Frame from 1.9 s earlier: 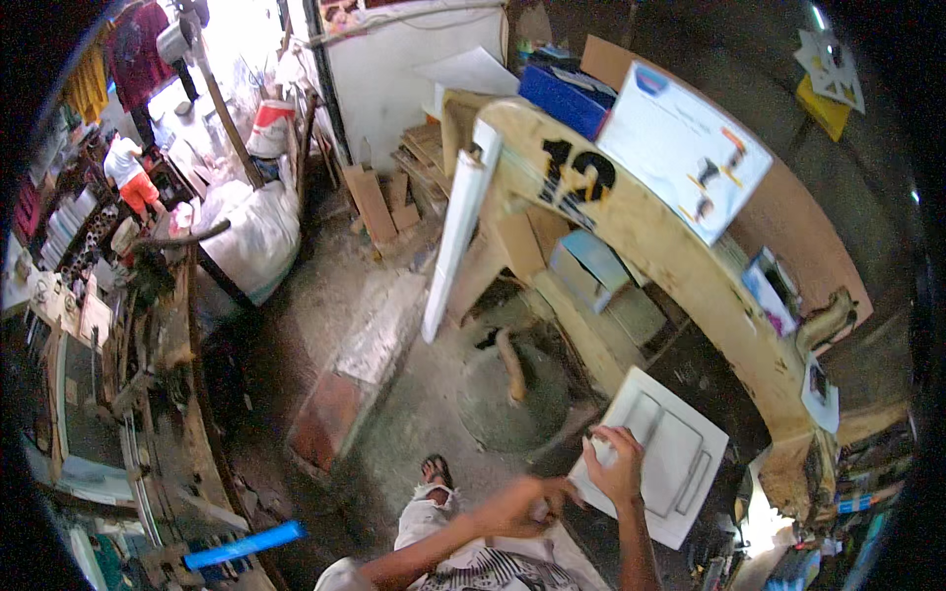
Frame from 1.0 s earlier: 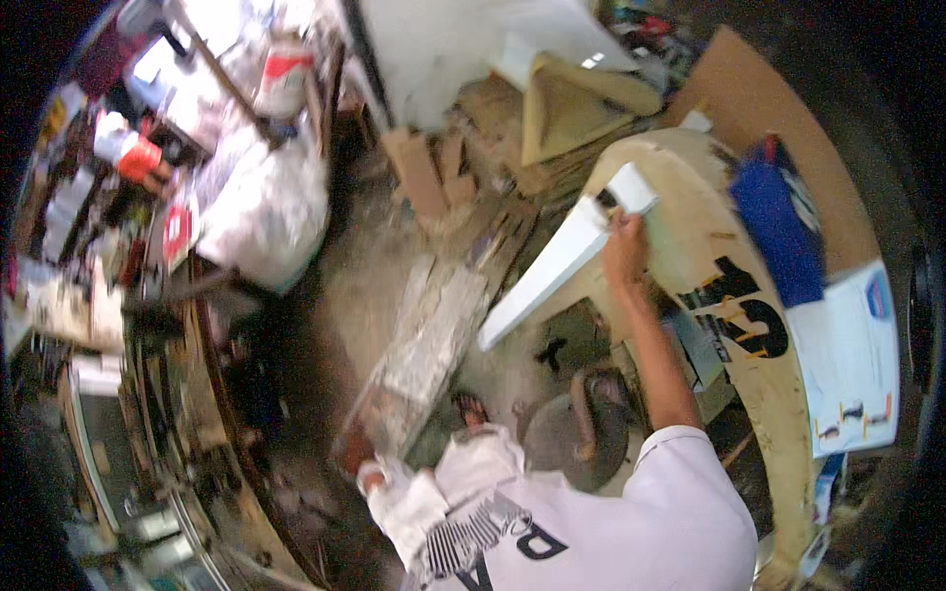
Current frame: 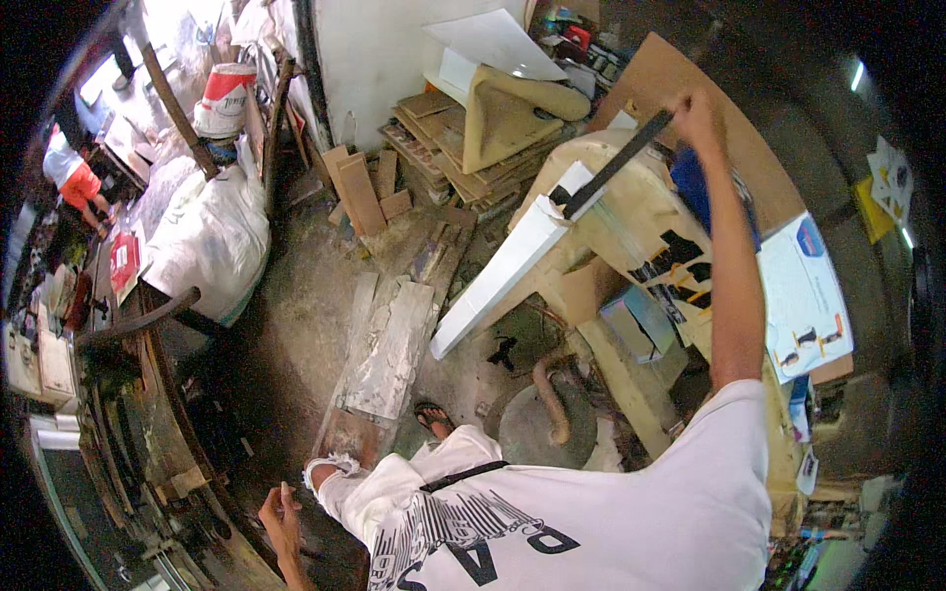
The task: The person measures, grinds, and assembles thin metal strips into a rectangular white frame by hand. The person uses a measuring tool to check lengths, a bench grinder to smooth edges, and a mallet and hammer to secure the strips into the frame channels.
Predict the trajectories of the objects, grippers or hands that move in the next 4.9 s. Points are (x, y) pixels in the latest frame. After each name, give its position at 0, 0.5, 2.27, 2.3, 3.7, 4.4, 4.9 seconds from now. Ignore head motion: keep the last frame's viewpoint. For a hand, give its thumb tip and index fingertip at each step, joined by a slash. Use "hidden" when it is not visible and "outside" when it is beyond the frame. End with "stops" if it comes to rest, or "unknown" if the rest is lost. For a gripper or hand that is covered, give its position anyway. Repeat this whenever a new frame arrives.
long thin steel strip: (618, 161) (725, 147) outside outside (167, 551) (136, 502) (122, 453)
metal shear with long curved lever: (140, 321) (140, 321) (140, 321) (140, 321) (118, 343) (131, 325) (92, 330)
left hand: (283, 482)/(292, 492) (359, 373)/(363, 356) unknown
right hand: (680, 93)/(686, 92) (867, 297)/(868, 282) outside outside (179, 339)/(188, 313) (185, 308)/(208, 292) (89, 271)/(93, 245)

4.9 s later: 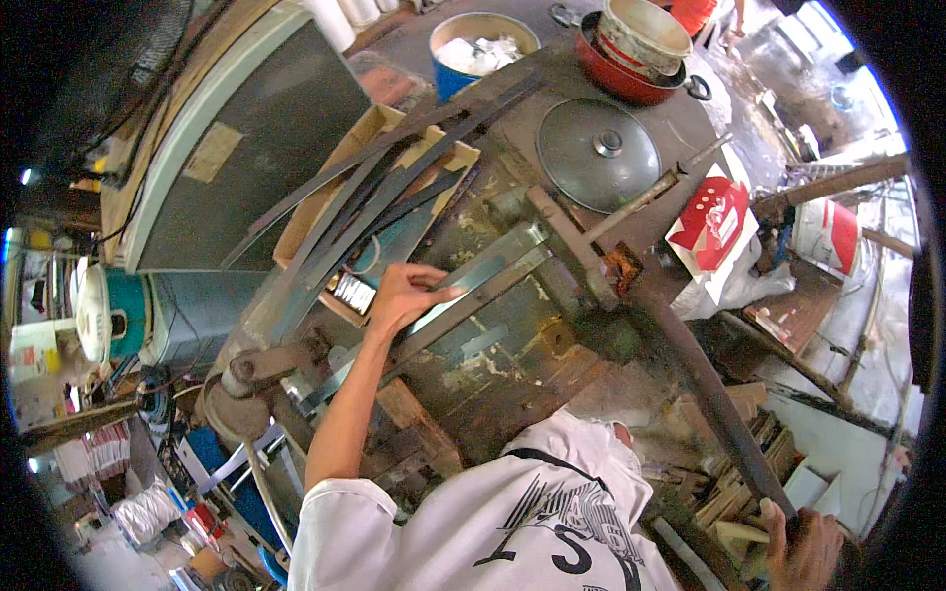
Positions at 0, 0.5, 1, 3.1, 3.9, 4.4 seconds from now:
long thin steel strip: (440, 291) (461, 282) (446, 277) outside outside outside
metal shear with long curved lever: (695, 366) (670, 371) (693, 379) hidden hidden hidden
left hand: (461, 292)/(445, 279) (506, 264)/(478, 268) (453, 257)/(446, 248) unknown
right hand: (768, 524)/(797, 488) (714, 493)/(728, 489) (708, 419)/(717, 410) outside outside outside

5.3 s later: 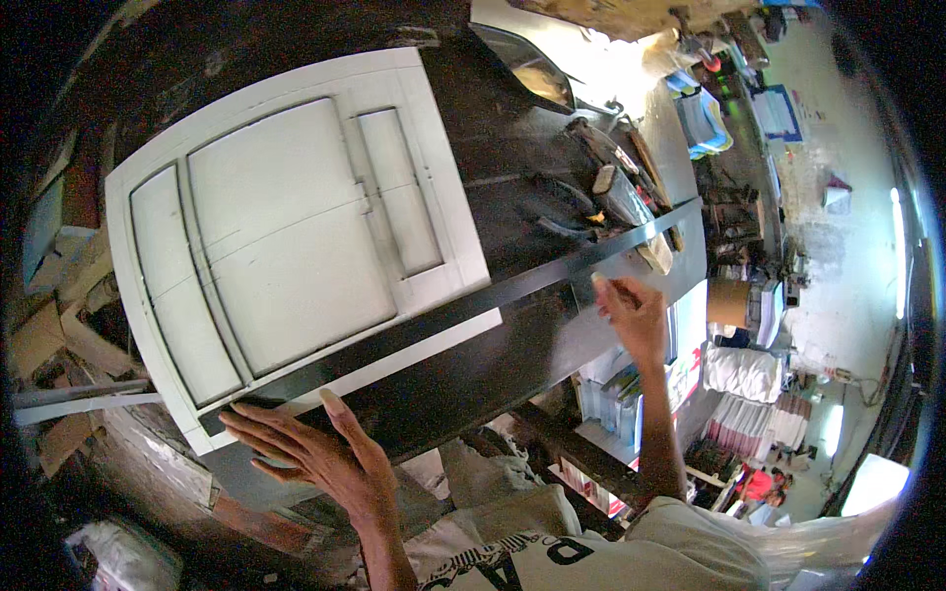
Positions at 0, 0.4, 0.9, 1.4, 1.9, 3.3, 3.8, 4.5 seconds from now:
long thin steel strip: (466, 307) (471, 308) (390, 342) (412, 327) (415, 320) (432, 339) (404, 348) (423, 338)
small metal marking blade: (581, 291) (553, 300) hidden hidden hidden (459, 369) (456, 376) (487, 376)
left hand: (330, 398)/(237, 406) (324, 373)/(221, 415) (340, 371)/(233, 413) (345, 368)/(238, 410) (338, 372)/(243, 406) (326, 384)/(214, 420) (327, 389)/(221, 435) (370, 456)/(312, 404)
right hand: (592, 283)/(603, 284) (539, 322)/(555, 307) (573, 323)/(575, 310) (621, 258)/(618, 238) (632, 260)/(624, 240) (484, 373)/(485, 363) (493, 380)/(478, 353) (527, 366)/(497, 333)

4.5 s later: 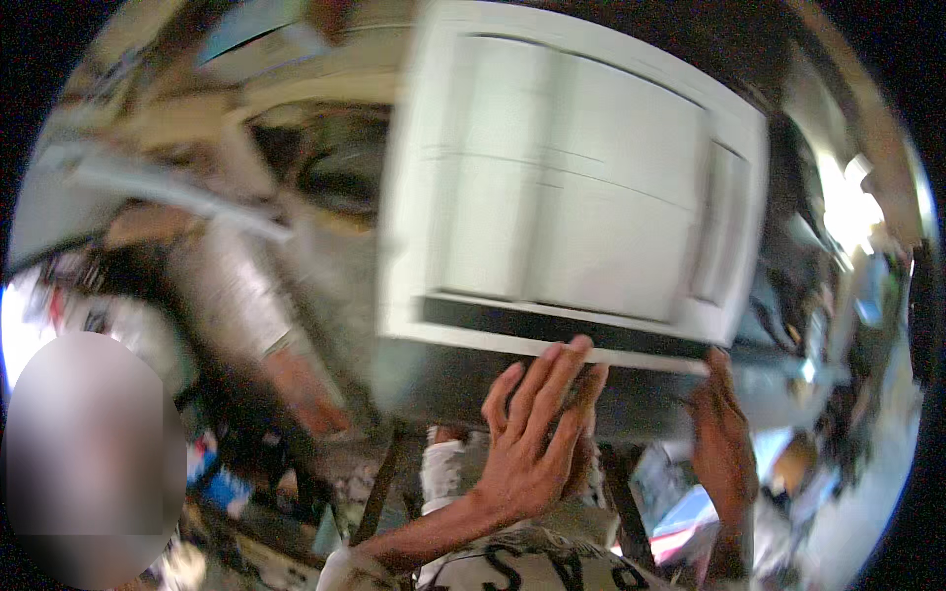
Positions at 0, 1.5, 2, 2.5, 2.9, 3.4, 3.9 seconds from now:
long thin steel strip: (636, 340) (654, 352) (648, 357) (658, 340) (676, 400) outside (204, 563)
small metal marking blade: (683, 400) (706, 345) (696, 346) (712, 371) hidden hidden hidden
left hand: (585, 422)/(580, 354) (610, 407)/(663, 358) (611, 405)/(656, 361) (638, 400)/(667, 347) (633, 508)/(624, 449) outside outside
right hand: (700, 407)/(698, 370) (707, 369)/(722, 347) (682, 384)/(709, 346) (717, 376)/(720, 370) (780, 418)/(792, 398) outside (81, 448)/(82, 440)

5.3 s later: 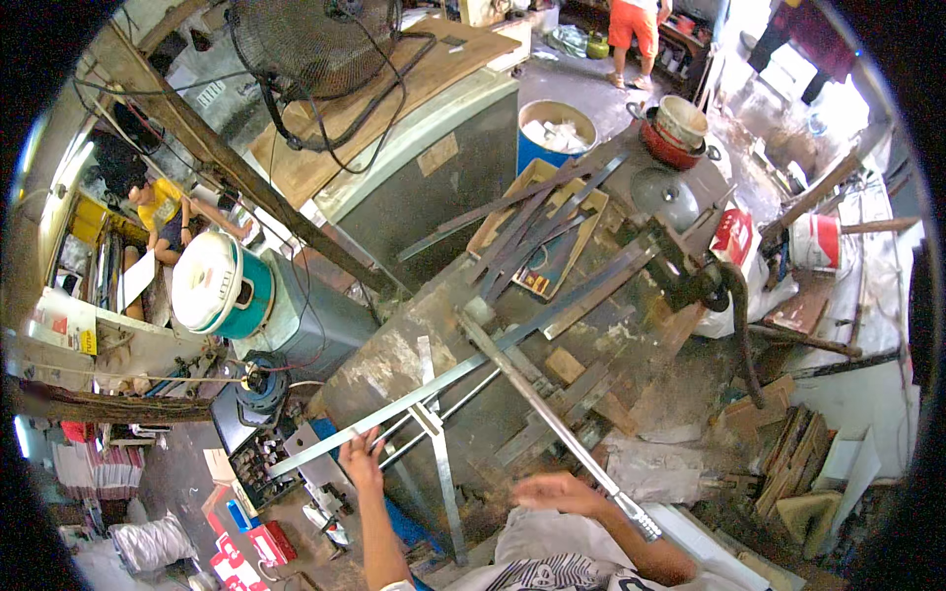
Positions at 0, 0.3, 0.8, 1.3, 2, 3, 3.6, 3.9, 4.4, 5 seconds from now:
long thin steel strip: (470, 363) (492, 330) (581, 306) (572, 274) (627, 244) (630, 250) stops
metal shear with long curved lever: (739, 310) (739, 310) (739, 310) (721, 298) (743, 232) (738, 262) (735, 295) (732, 296) (725, 280) (726, 293)
left hand: (351, 436)/(354, 434) (376, 410)/(386, 415) (563, 410)/(559, 424) (561, 284)/(539, 273) (615, 244)/(583, 213) (613, 271)/(597, 263) (630, 252)/(618, 256) (622, 254)/(608, 259) stops
right hand: (527, 501)/(517, 486) (662, 478)/(659, 469) (738, 366)/(745, 354) (743, 366)/(746, 386) (820, 304)/(823, 289) (822, 312)/(837, 312) (819, 345)/(834, 348) (818, 343)/(833, 346) (803, 321)/(819, 337) (807, 332)/(826, 346)

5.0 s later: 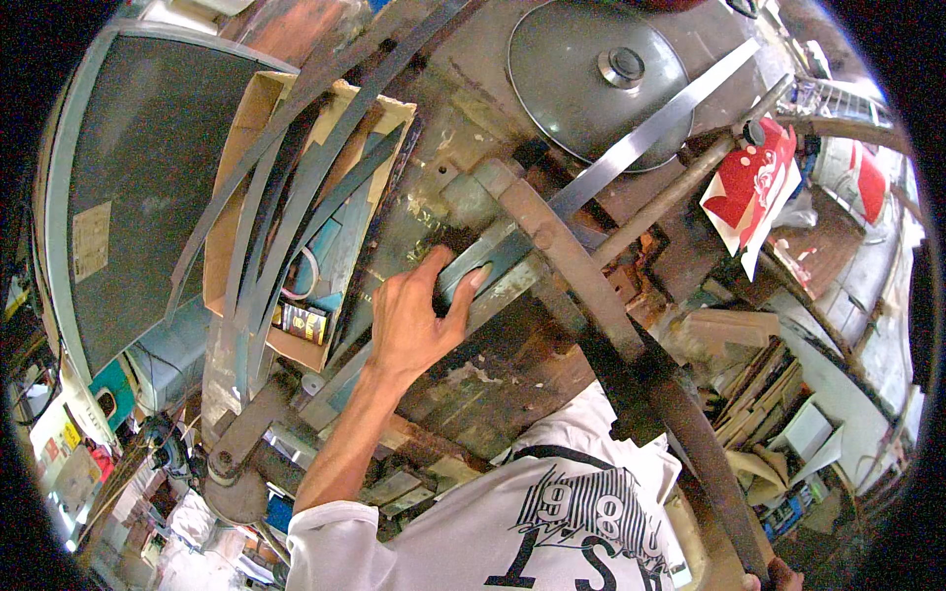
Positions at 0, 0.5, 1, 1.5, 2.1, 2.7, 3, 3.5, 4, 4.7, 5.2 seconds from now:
long thin steel strip: (506, 248) (507, 249) (507, 248) (508, 250) (429, 324) outside outside outside outside outside outside
metal shear with long curved lever: (687, 424) (687, 425) (686, 422) (672, 413) (671, 438) (671, 438) (671, 438) (671, 438) (671, 438) (671, 438) hidden
left hand: (475, 277)/(451, 265) (478, 276)/(455, 265) (478, 273)/(454, 264) (484, 277)/(457, 265) (436, 336)/(412, 340) outside outside outside (317, 563)/(311, 546) outside outside/(322, 587)
right hand: (748, 570)/(763, 576) (746, 571)/(762, 581) (745, 568)/(761, 574) (716, 522)/(733, 503) (676, 452)/(700, 433) outside outside outside outside outside outside

